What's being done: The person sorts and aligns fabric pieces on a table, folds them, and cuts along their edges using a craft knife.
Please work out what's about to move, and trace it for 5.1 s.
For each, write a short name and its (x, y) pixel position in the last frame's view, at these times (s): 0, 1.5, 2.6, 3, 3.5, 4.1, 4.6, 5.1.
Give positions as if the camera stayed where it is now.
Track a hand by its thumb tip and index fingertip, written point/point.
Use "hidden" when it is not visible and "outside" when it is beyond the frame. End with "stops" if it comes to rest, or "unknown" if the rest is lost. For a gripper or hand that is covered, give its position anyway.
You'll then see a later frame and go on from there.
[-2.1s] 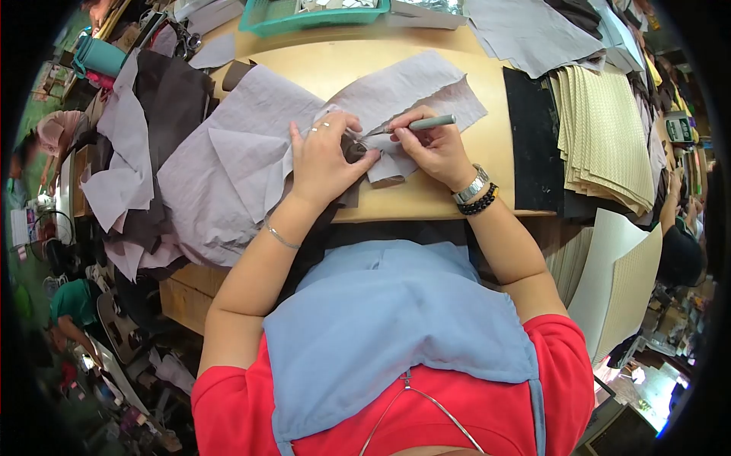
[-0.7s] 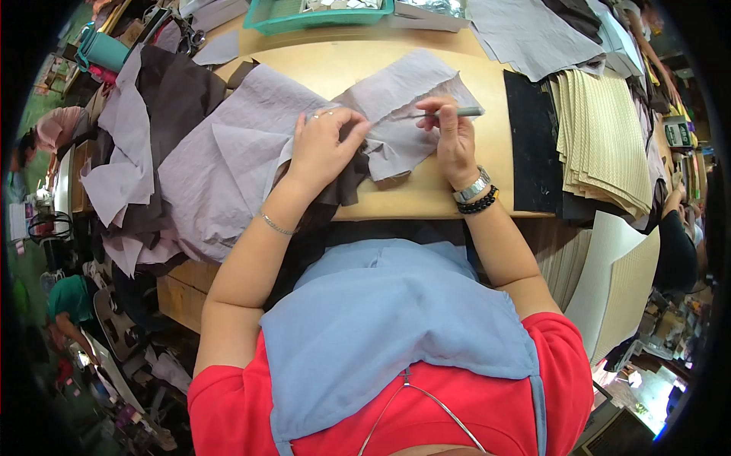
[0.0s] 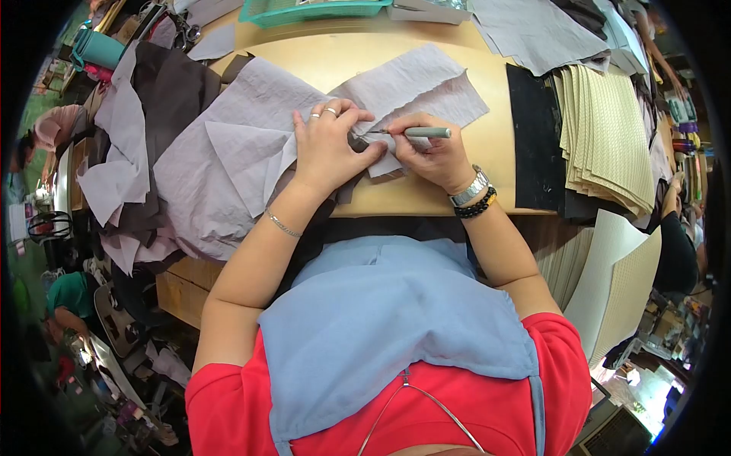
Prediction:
grey craft knife: (416, 132) (412, 127) (420, 118) (416, 119) (416, 119) (439, 106) (419, 117) (434, 99)
left hand: (379, 148)/(367, 122) (379, 146)/(368, 118) (356, 129)/(352, 126) (357, 126)/(349, 127) (358, 128)/(351, 127) (362, 134)/(356, 129) stops
right hand: (395, 138)/(393, 129) (393, 133)/(391, 125) (401, 124)/(395, 118) (396, 127)/(391, 121) (397, 126)/(392, 120) (416, 113)/(416, 106) (396, 126)/(397, 118) (417, 105)/(421, 98)

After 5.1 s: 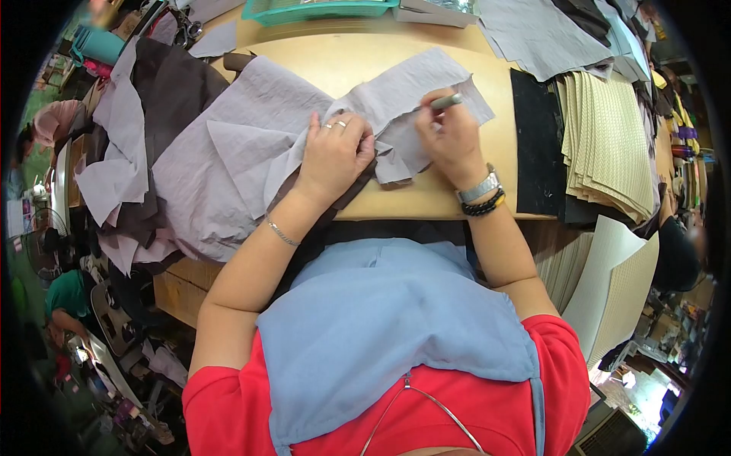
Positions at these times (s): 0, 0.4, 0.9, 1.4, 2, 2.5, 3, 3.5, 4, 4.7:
grey craft knife: (440, 104) (437, 100) (414, 104) (450, 79) (457, 99) (462, 97) (463, 99) (465, 98) (459, 98) (486, 86)
left hand: (368, 137)/(362, 133) (367, 135)/(360, 130) (367, 135)/(360, 130) (369, 132)/(361, 130) (394, 118)/(386, 122) (405, 120)/(397, 109) (419, 141)/(407, 88) unknown
right hand: (422, 109)/(426, 102) (415, 111)/(415, 102) (399, 116)/(398, 109) (434, 90)/(435, 84) (439, 104)/(440, 97) (446, 100)/(447, 93) (444, 103)/(445, 97) (443, 103)/(445, 97) (442, 103)/(444, 96) (470, 88)/(474, 83)

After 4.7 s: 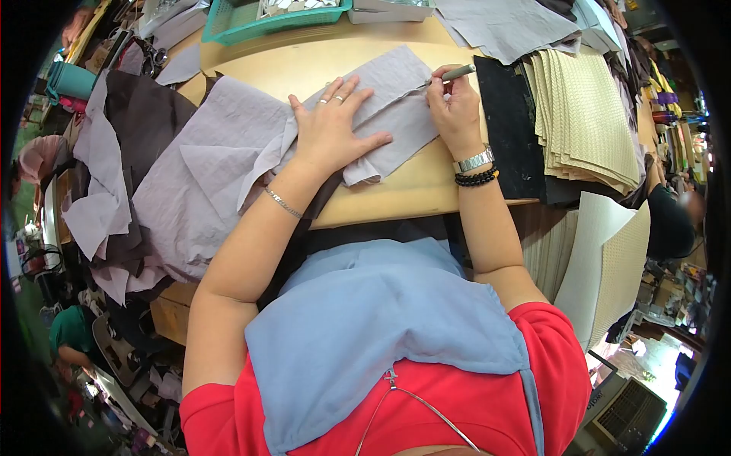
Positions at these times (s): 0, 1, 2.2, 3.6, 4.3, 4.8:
grey craft knife: (448, 76) (439, 71) (453, 82) (487, 95) stops
bundle of lavender and dark brown fabric pieces: hidden (246, 163) (249, 161) (243, 138) stops
right hand: (431, 81)/(435, 75) (426, 80)/(429, 74) (433, 86)/(435, 81) (481, 93)/(487, 87) (434, 101)/(443, 95) (439, 100)/(450, 85)

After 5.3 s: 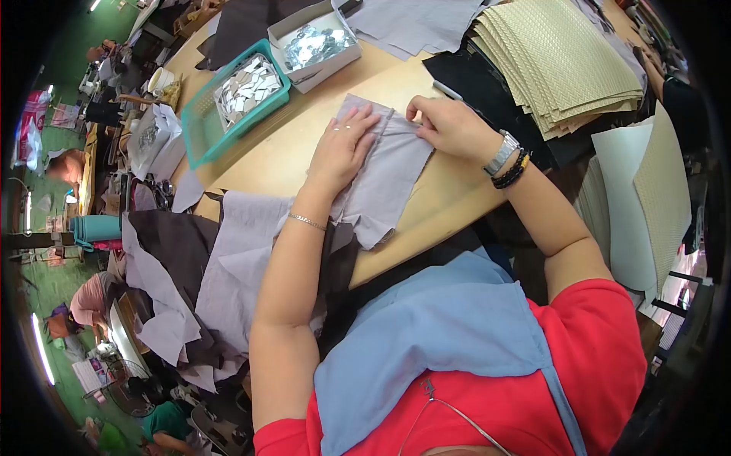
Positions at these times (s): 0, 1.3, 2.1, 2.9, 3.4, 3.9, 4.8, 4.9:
left hand: (371, 138)/(377, 117) (378, 129)/(371, 120) (380, 130)/(373, 124) (379, 129)/(373, 127) (386, 139)/(384, 126) (394, 146)/(386, 115) (386, 155)/(381, 129) (386, 158)/(381, 132)
right hand: (420, 129)/(413, 116) (411, 138)/(396, 130) (410, 136)/(389, 125) (409, 134)/(393, 124) (410, 129)/(398, 113) (409, 130)/(397, 110) (408, 133)/(395, 117) (407, 132)/(395, 117)

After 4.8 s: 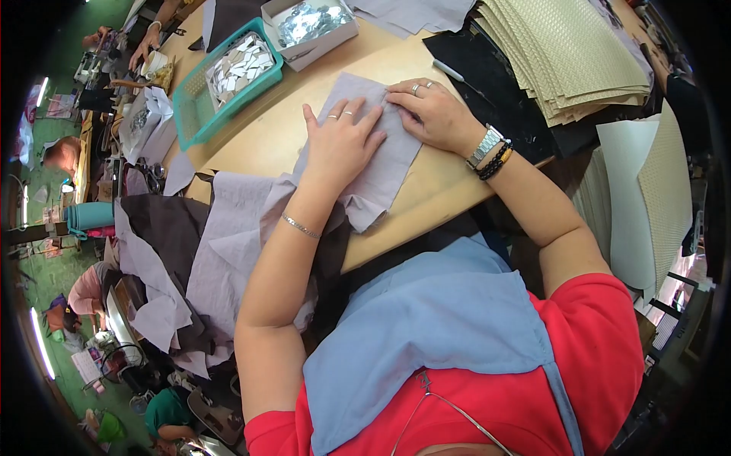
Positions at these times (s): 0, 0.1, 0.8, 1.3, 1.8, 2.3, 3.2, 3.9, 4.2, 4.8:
bundle of lavender and dark brown fabric pieces: (254, 220) (253, 221) (253, 222) (251, 224) (250, 225) (244, 234) (242, 238) (246, 231) (244, 233) (243, 235)
left hand: (382, 135)/(377, 108) (381, 137)/(377, 111) (376, 146)/(371, 122) (365, 169)/(357, 150) (360, 188)/(349, 169) (356, 203)/(341, 185) (347, 223)/(328, 206) (345, 223)/(328, 204) (345, 222)/(328, 204) (337, 216)/(313, 195)
right hand: (405, 112)/(392, 96) (404, 112)/(392, 96) (403, 119)/(385, 102) (401, 122)/(377, 115) (398, 134)/(370, 126) (387, 154)/(359, 146) (370, 190)/(341, 183) (400, 135)/(379, 116) (405, 107)/(392, 87) (400, 127)/(397, 89)

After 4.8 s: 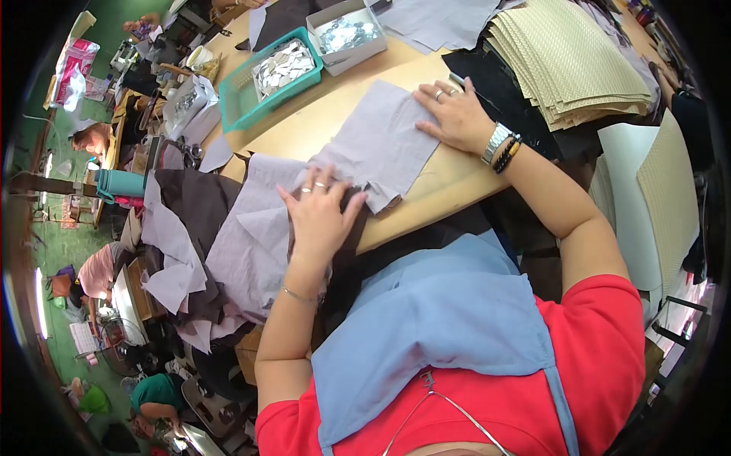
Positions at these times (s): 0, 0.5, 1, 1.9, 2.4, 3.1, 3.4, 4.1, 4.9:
bundle of lavender and dark brown fabric pieces: (272, 206) (255, 208) (264, 194) (273, 204) (273, 209) (272, 207) (276, 217) (280, 216) (280, 209)
left hand: (359, 197)/(339, 178) (236, 117)/(249, 110) (93, 230)/(86, 211) (345, 182)/(331, 164) (348, 183)/(333, 164) (328, 183)/(323, 169) (277, 183)/(285, 177) (360, 129)/(366, 110) (370, 131)/(344, 113)
right hand: (419, 127)/(418, 96) (421, 152)/(431, 99) (385, 81)/(356, 68) (489, 442)/(447, 435) (639, 420)/outside (491, 426)/(418, 445) (577, 415)/(548, 422) (357, 299)/(331, 286) (374, 96)/(366, 85)

